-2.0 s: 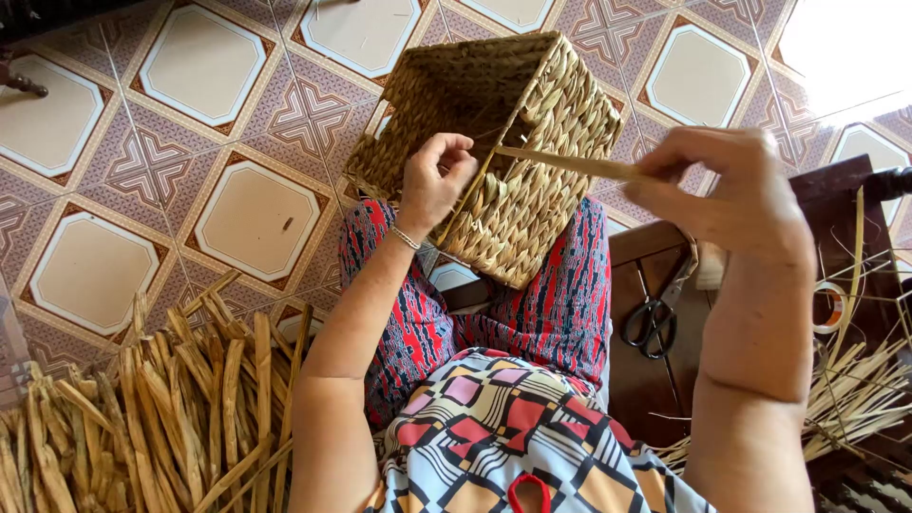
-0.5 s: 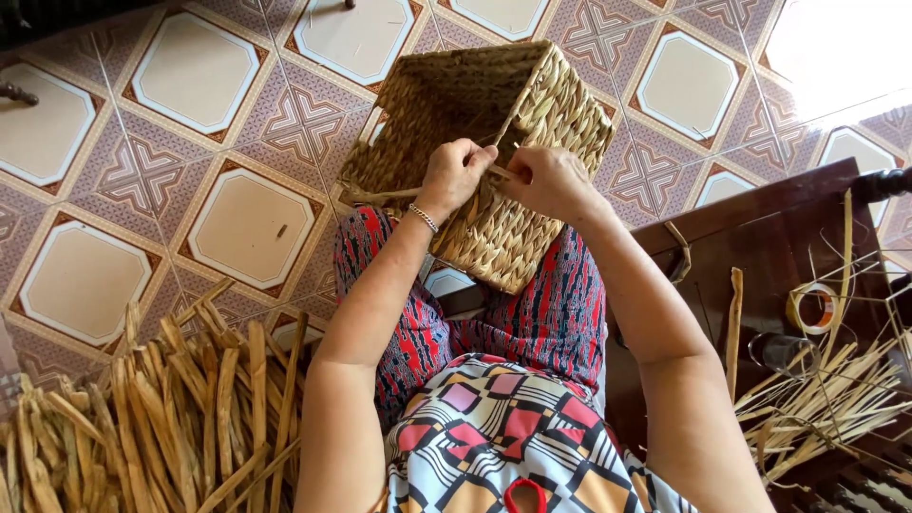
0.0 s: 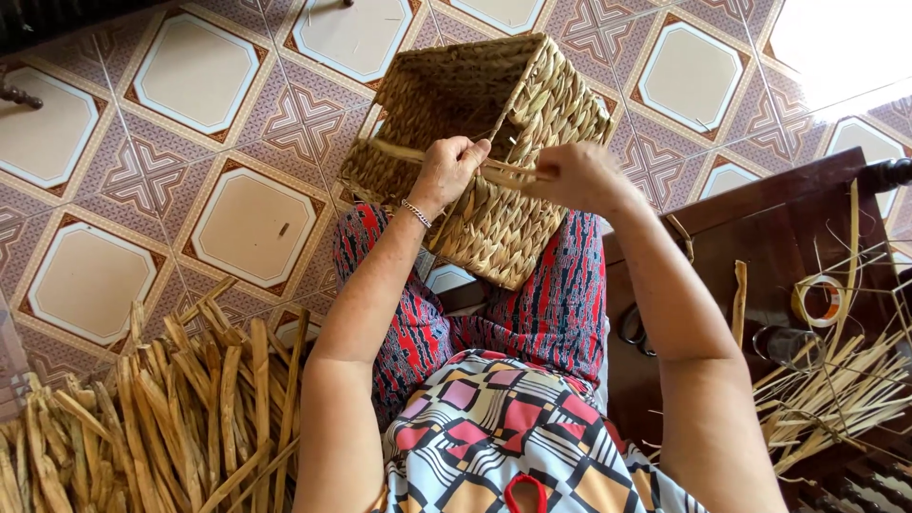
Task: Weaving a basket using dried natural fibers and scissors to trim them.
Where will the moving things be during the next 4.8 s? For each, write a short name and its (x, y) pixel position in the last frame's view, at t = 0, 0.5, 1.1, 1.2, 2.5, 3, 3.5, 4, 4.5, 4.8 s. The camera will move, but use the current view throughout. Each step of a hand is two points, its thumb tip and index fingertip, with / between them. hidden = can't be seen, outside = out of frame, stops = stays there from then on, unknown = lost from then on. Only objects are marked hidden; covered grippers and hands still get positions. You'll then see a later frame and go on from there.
long dried fiber strand: (492, 167) (552, 166) (605, 198) (595, 193) (397, 183) (404, 187) (460, 151) (498, 178) (549, 186) (510, 214)
left hand: (487, 142)/(475, 168) (487, 142)/(481, 164) (477, 154)/(480, 155) (475, 155)/(476, 151) (470, 168)/(471, 161) (484, 187)/(488, 169) (478, 173)/(475, 165) (472, 168)/(475, 165) (471, 186)/(468, 160) (491, 191)/(474, 167)
right hand: (529, 190)/(551, 188) (596, 176)/(599, 161) (637, 213)/(638, 208) (633, 215)/(644, 206) (501, 173)/(493, 147) (497, 177)/(487, 159) (497, 191)/(506, 187) (516, 181)/(520, 180) (601, 190)/(611, 193) (548, 261)/(542, 258)

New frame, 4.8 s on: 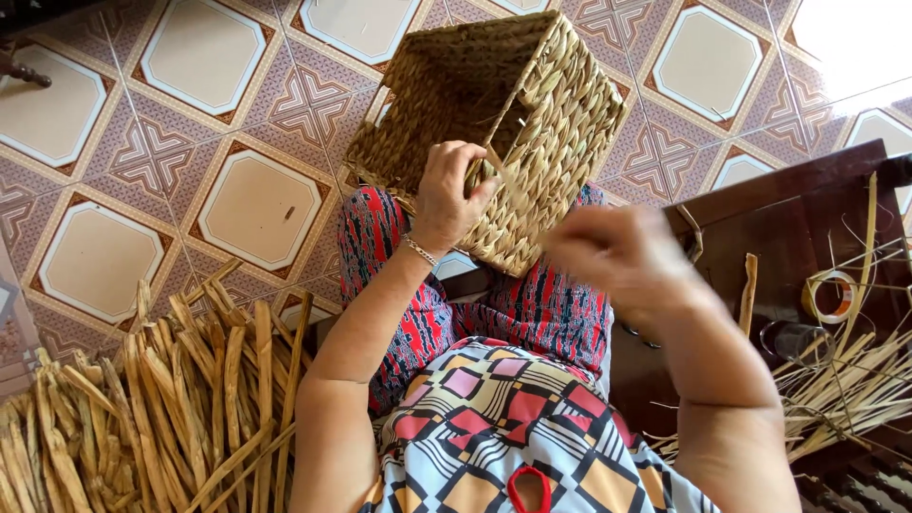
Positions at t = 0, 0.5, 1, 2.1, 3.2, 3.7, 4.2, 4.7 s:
long dried fiber strand: (516, 200) (386, 210) (411, 121) (361, 123) (420, 107) (417, 104) (417, 115) (602, 214)
left hand: (498, 177)/(481, 151) (448, 154)/(449, 141) (332, 111)/(331, 101) (294, 97)/(329, 110) (471, 160)/(473, 151) (465, 161)/(472, 156) (474, 178)/(447, 130) (477, 176)/(441, 118)
right hand: (554, 247)/(548, 245) (494, 155)/(508, 148) (488, 121)/(510, 116) (487, 170)/(501, 149) (490, 172)/(496, 161) (488, 175)/(486, 164) (509, 188)/(515, 187) (726, 253)/(726, 255)

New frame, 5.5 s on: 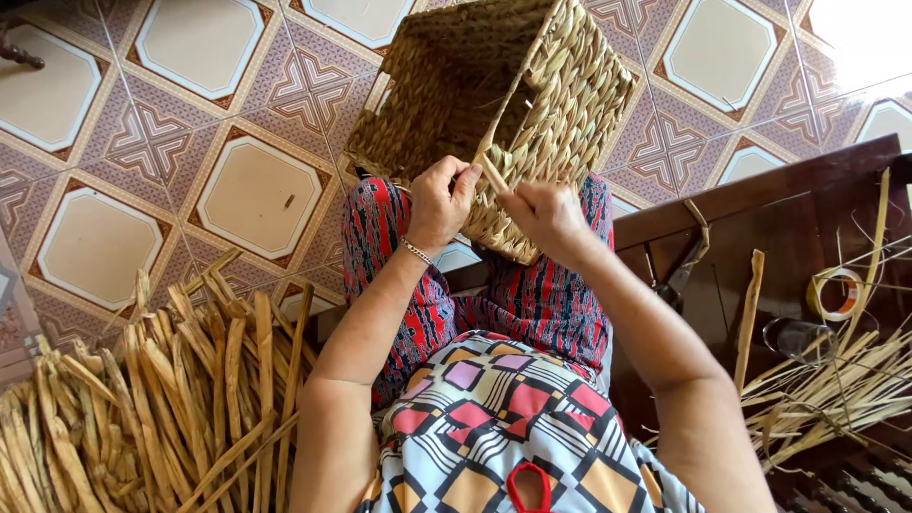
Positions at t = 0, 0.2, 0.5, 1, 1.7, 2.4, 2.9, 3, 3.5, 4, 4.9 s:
long dried fiber strand: (499, 182) (503, 187) (506, 243) (395, 133) (354, 125) (418, 102) (430, 97) (426, 105) (416, 109) (442, 125) (547, 255)
left hand: (478, 166)/(470, 177) (481, 164)/(474, 173) (499, 176)/(484, 149) (373, 117)/(373, 113) (249, 92)/(237, 94) (466, 152)/(449, 127) (478, 159)/(473, 141) (476, 156)/(472, 140) (466, 153)/(472, 142) (473, 171)/(451, 145) (481, 163)/(475, 158)
right hand: (506, 197)/(522, 217) (509, 203)/(524, 223) (503, 209)/(501, 216) (487, 162)/(508, 140) (489, 165)/(508, 145) (496, 162)/(513, 150) (497, 163)/(505, 155) (495, 163)/(503, 156) (479, 181)/(492, 165) (505, 175)/(502, 179) (543, 221)/(539, 200)

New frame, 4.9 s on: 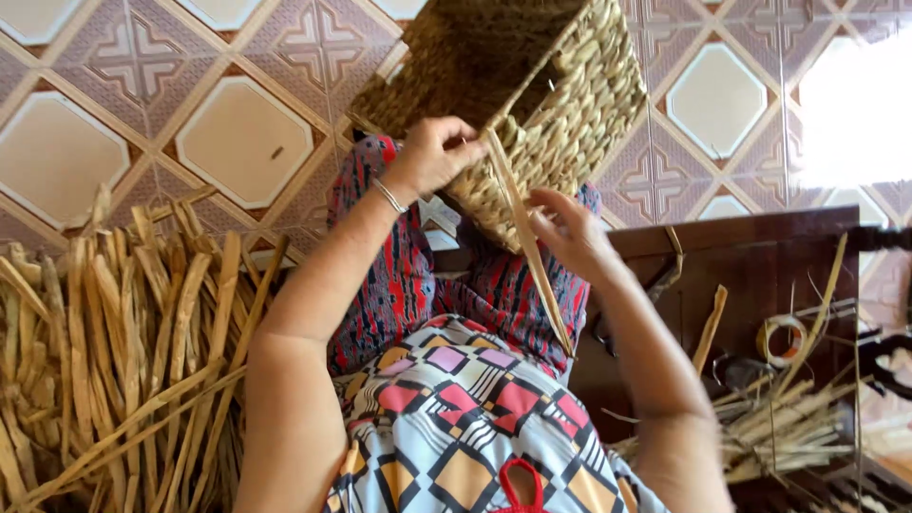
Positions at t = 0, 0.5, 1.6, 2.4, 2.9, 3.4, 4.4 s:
long dried fiber strand: (530, 249) (495, 184) (363, 66) (376, 75) (433, 65) (433, 72) (453, 71)
left hand: (485, 147)/(479, 141) (480, 148)/(472, 147) (328, 39)/(316, 32) (301, 46)/(289, 32) (451, 114)/(456, 117) (459, 138)/(460, 121) (471, 151)/(475, 129)
right hand: (533, 216)/(532, 195) (492, 203)/(494, 219) (497, 131)/(491, 104) (478, 124)/(462, 99) (491, 132)/(496, 90) (491, 159)/(509, 152) (486, 163)/(494, 148)

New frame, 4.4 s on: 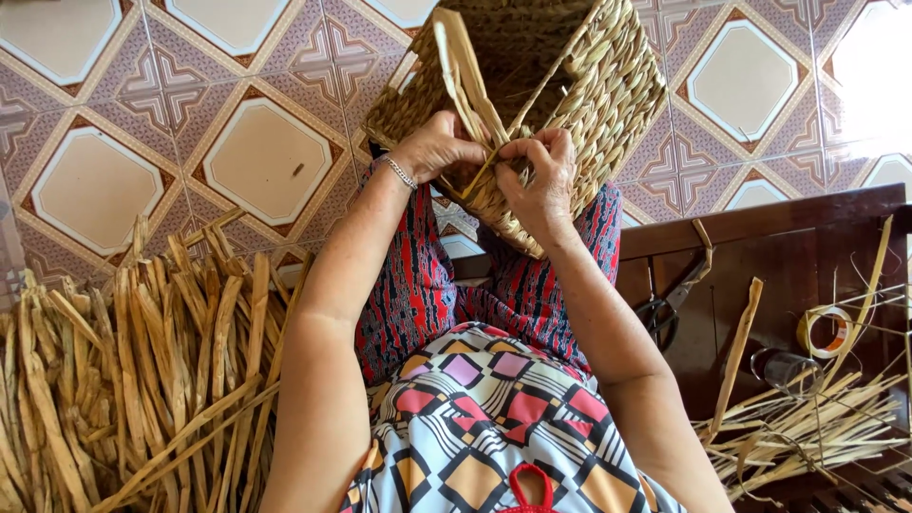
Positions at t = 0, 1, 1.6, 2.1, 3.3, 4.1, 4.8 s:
long dried fiber strand: (463, 78) (441, 87) (463, 105) (525, 198) (497, 204) (438, 195) (392, 119)
left hand: (486, 156)/(489, 134) (485, 152)/(491, 141) (485, 151)/(486, 126) (482, 161)/(477, 117) (491, 167)/(480, 173) (477, 148)/(467, 160) (338, 84)/(291, 52)
right hand: (502, 169)/(509, 153) (503, 164)/(504, 162) (527, 174)/(533, 188) (580, 255)/(578, 272) (496, 231)/(511, 251) (501, 146)/(495, 130) (497, 196)/(484, 175)

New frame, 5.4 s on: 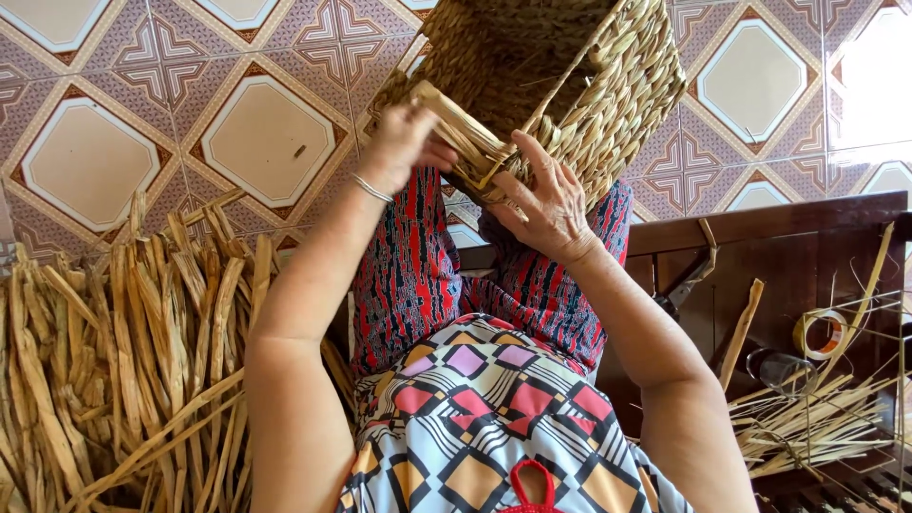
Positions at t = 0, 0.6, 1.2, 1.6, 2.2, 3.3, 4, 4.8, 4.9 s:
long dried fiber strand: (456, 125) (460, 127) (459, 122) (458, 131) (529, 247) (498, 218) (369, 130) (420, 126) (439, 133)
left hand: (437, 108)/(438, 118) (489, 165)/(487, 155) (488, 161)/(485, 154) (485, 158)/(483, 157) (490, 169)/(487, 137) (487, 176)/(477, 174) (407, 138)/(413, 127) (376, 83)/(373, 83) (398, 83)/(425, 107)
right hand: (496, 207)/(500, 177) (494, 210)/(501, 179) (493, 186)/(510, 167) (499, 181)/(514, 179) (576, 337)/(590, 331) (494, 233)/(507, 250) (510, 191)/(507, 163) (502, 212)/(500, 182) (500, 211)/(499, 180)

